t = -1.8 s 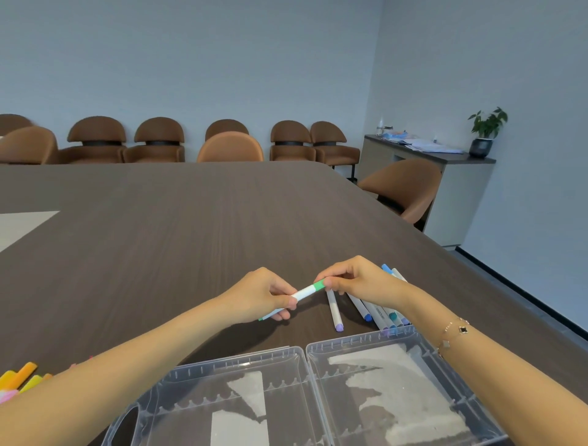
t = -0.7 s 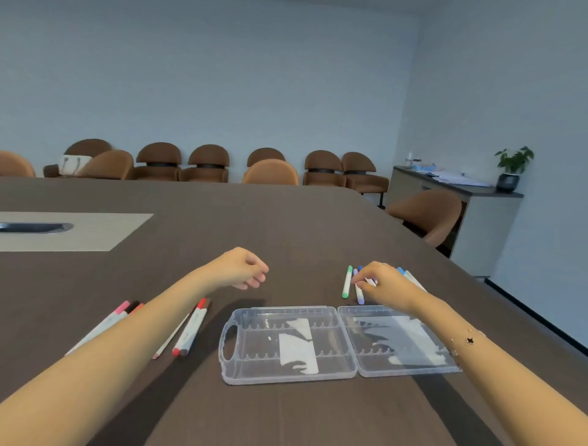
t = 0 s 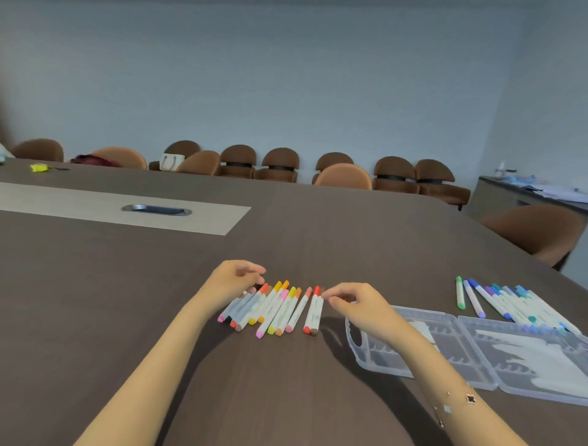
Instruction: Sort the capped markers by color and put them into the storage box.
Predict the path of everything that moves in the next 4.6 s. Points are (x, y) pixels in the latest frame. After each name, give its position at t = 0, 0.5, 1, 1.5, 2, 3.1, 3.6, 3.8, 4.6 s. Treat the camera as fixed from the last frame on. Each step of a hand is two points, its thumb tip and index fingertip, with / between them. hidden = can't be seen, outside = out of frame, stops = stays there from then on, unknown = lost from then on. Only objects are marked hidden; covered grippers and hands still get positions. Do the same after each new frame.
light pink-capped marker: (272, 314) (272, 314) (272, 314) (272, 314) (276, 313) (372, 329) stops
hot pink-capped marker: (231, 306) (231, 306) (231, 306) (231, 306) (231, 306) (231, 306) (231, 306) (245, 302) (347, 313)
left hand: (258, 273)/(267, 271) (226, 275)/(230, 272) (238, 295)/(247, 295) (240, 290)/(248, 289) (238, 293)/(245, 291) (276, 285)/(280, 290) (243, 292)/(242, 302) (242, 297)/(242, 312) (345, 307)/(349, 311)
right hand: (331, 294)/(318, 296) (317, 298)/(312, 296) (293, 304)/(292, 296) (280, 304)/(284, 305) (273, 310)/(282, 312) (367, 322)/(378, 344) (363, 324)/(383, 336) (366, 321)/(385, 335) (349, 296)/(346, 307)

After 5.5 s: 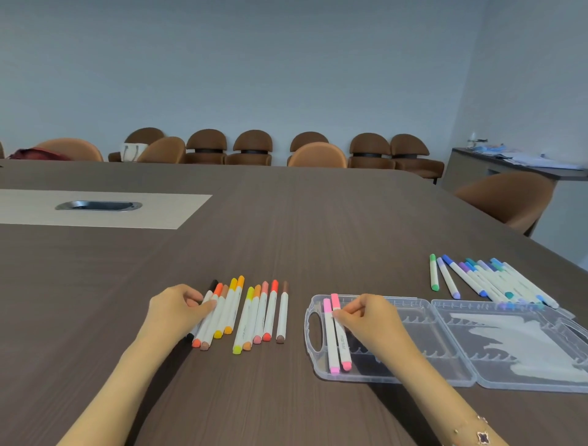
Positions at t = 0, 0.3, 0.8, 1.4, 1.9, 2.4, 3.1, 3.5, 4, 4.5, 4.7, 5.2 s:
salmon-capped marker: (261, 313) (261, 313) (266, 310) (296, 307) (351, 305) (353, 329) (354, 335) stops
red-capped marker: (271, 311) (271, 311) (271, 311) (271, 311) (271, 311) (271, 311) (288, 307) (332, 309) (369, 330) (361, 333) stops
left hand: (214, 296)/(202, 300) (225, 292)/(225, 292) (260, 299)/(258, 312) (299, 295)/(293, 309) (304, 299)/(301, 307) (275, 302)/(274, 305) (286, 307)/(279, 322) (335, 305)/(329, 316) (221, 284)/(222, 286) (210, 300)/(209, 304) (205, 304)/(205, 309) (211, 303)/(205, 312)
right hand: (337, 309)/(346, 327) (336, 320)/(345, 332) (339, 324)/(346, 332) (335, 290)/(336, 297) (347, 279)/(338, 299) (344, 304)/(363, 326) (343, 305)/(362, 327) (334, 287)/(328, 305) (363, 307)/(376, 330) (350, 310)/(371, 333) (351, 313)/(374, 334) (350, 314)/(371, 330)

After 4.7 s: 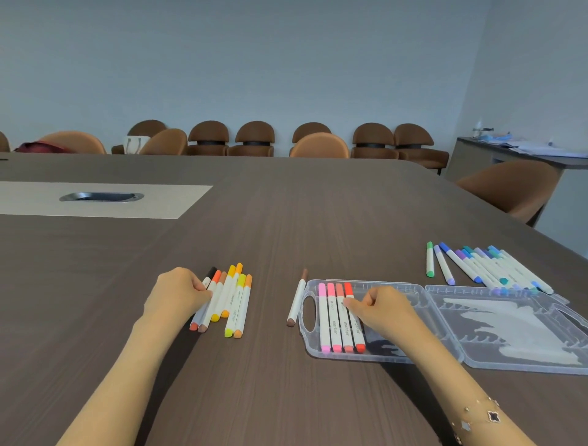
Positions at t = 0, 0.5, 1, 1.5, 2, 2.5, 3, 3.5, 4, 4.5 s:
yellow-capped marker: (223, 293) (223, 293) (223, 293) (242, 292) (326, 296) (365, 305) (365, 316) stops
lime-yellow-capped marker: (235, 305) (235, 305) (235, 305) (235, 305) (235, 305) (235, 305) (235, 305) (235, 305) (235, 305) (263, 308)
left hand: (204, 290)/(204, 295) (210, 289)/(204, 297) (225, 277)/(219, 281) (242, 288)/(234, 291) (328, 292)/(325, 305) (233, 278)/(235, 281) (222, 281)/(216, 287) (226, 284)/(222, 287) (226, 278)/(222, 282) (270, 285)/(261, 292)
right hand: (345, 297)/(367, 317) (344, 299)/(364, 314) (344, 300)/(362, 315) (343, 300)/(361, 317) (328, 276)/(321, 290) (358, 285)/(360, 307) (355, 296)/(375, 315) (355, 300)/(377, 314) stops

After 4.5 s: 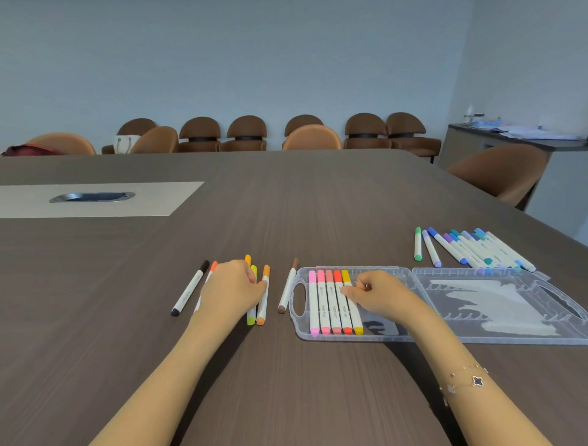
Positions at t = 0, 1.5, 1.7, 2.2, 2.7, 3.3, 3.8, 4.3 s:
yellow-capped marker: (352, 302) (367, 286) (383, 295) (369, 296) (370, 296) (368, 296) (364, 301) (364, 302)
lime-yellow-capped marker: (252, 295) (328, 290) (351, 298) (350, 299) (355, 301) stops
amber-capped marker: (247, 260) (247, 260) (247, 260) (247, 260) (247, 260) (247, 260) (244, 273) (242, 283)
left hand: (261, 275)/(253, 282) (338, 276)/(330, 286) (359, 278)/(345, 293) (355, 273)/(341, 296) (363, 296)/(352, 275) (361, 301)/(350, 275) (300, 254)/(306, 240) (249, 279)/(234, 283)
right hand: (342, 287)/(361, 298) (362, 271)/(384, 283) (376, 278)/(396, 300) (364, 280)/(383, 294) (367, 283)/(385, 297) (363, 284)/(382, 300) (358, 289)/(371, 303) (358, 293)/(375, 303)

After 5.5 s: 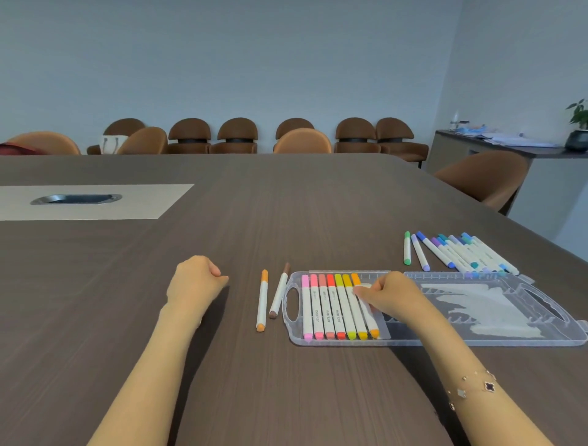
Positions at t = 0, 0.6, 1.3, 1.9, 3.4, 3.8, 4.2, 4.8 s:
light orange-capped marker: (263, 300) (262, 300) (376, 282) (379, 299) (381, 311) stops
bright orange-capped marker: (196, 295) (196, 295) (196, 295) (196, 295) (334, 282) (381, 285) (387, 305) (387, 304)
left hand: (224, 276)/(222, 279) (266, 290)/(249, 300) (248, 260)/(247, 266) (200, 275)/(183, 290) (331, 273)/(334, 282) (279, 266)/(280, 272) (198, 274)/(205, 279) (226, 286)/(211, 297)
right hand: (355, 287)/(373, 304) (357, 281)/(374, 300) (376, 257)/(370, 274) (365, 283)/(372, 293) (340, 253)/(335, 271) (374, 261)/(372, 283) (373, 283)/(382, 299) (373, 296)/(388, 308)

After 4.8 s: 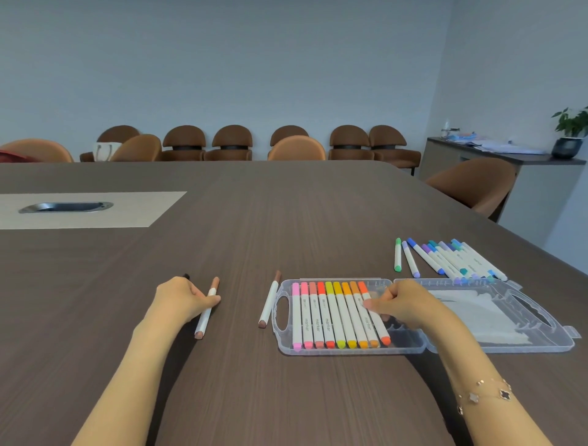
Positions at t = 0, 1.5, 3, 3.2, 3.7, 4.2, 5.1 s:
bright orange-capped marker: (374, 313) (381, 324) stops
tan-capped marker: (208, 308) (388, 295) (383, 313) stops
dark brown-capped marker: (270, 299) (270, 299) (259, 312) (259, 300) (323, 286) (393, 285) (392, 311)
left hand: (216, 295)/(201, 306) (226, 268)/(228, 274) (261, 313)/(250, 312) (259, 300)/(253, 308) (325, 285)/(324, 283) (215, 267)/(205, 250) (174, 287)/(181, 288)
right hand: (363, 304)/(377, 316) (379, 282)/(381, 295) (372, 298)/(388, 308) (373, 299)/(389, 310) (325, 267)/(321, 279) (390, 269)/(389, 281) (387, 301)/(401, 305)

